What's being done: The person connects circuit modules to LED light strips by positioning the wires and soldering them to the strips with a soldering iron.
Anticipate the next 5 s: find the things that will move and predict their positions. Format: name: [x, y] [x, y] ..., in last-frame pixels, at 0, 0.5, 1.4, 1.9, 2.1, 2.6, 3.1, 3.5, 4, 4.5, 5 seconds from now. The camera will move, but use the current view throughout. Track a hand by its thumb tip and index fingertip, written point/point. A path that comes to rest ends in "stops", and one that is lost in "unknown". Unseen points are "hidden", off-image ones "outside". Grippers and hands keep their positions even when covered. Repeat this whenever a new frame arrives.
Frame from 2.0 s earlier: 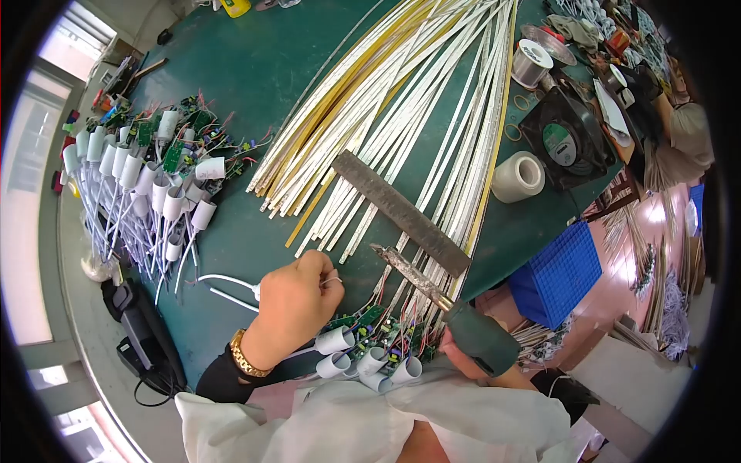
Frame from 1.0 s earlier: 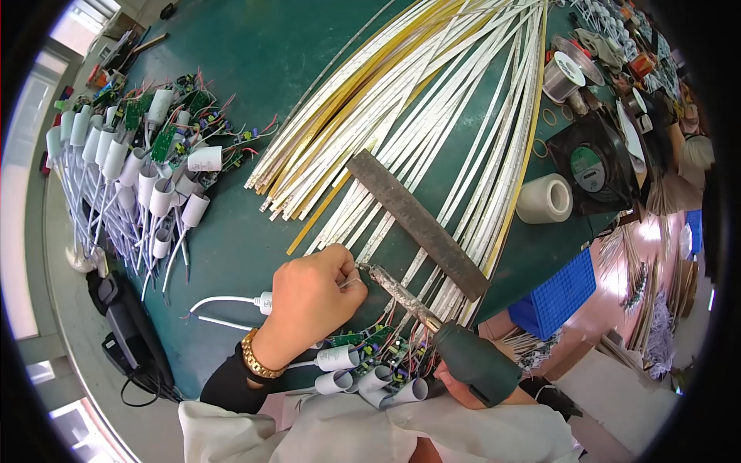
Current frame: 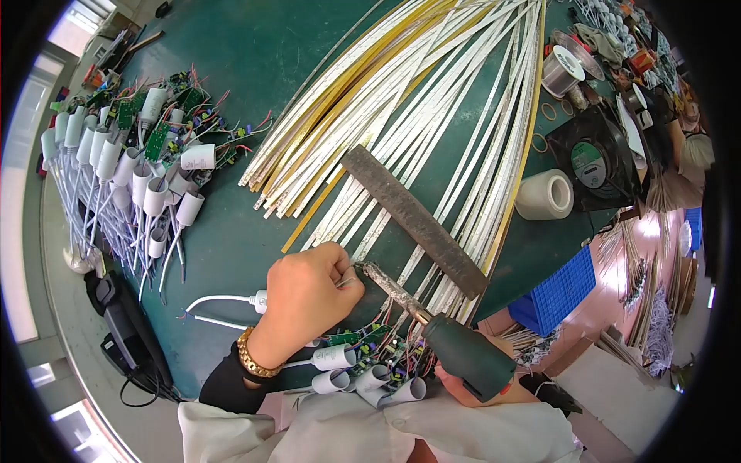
soldering gun with dark green body: [442, 332] [455, 330] [451, 332] [637, 298] hidden [648, 123] [608, 289] [500, 320] [483, 316] [473, 316] [470, 316]
left hand: [346, 273]/[341, 272] [348, 274]/[341, 275] [343, 274]/[339, 273] [343, 273]/[339, 274] [343, 275]/[337, 276] [340, 272]/[334, 274] [344, 274]/[339, 275] [346, 287]/[339, 278] [344, 279]/[342, 275] [346, 282]/[342, 279] [359, 288]/[359, 286]
right hand: [431, 349]/[418, 367] [437, 366]/[444, 361] [451, 367]/[449, 346] [590, 316]/[612, 279] [675, 265]/[692, 236] [631, 122]/[635, 126] [573, 331]/[578, 292] [472, 366]/[472, 333] [453, 362]/[453, 349] [446, 363]/[447, 340] [444, 363]/[446, 359]

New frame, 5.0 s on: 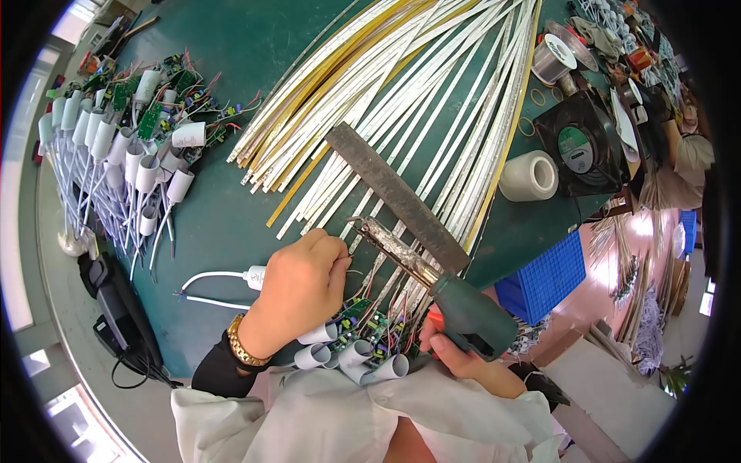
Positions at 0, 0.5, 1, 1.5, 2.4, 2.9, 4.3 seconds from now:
soldering gun with dark green body: [452, 294] [449, 319] [442, 322] [470, 323] [484, 321] [511, 305] [472, 313]
right hand: [425, 341]/[427, 336] [429, 364]/[429, 346] [428, 363]/[430, 343] [438, 358]/[436, 342] [447, 347]/[449, 338] [455, 350]/[471, 311] [433, 352]/[434, 328]

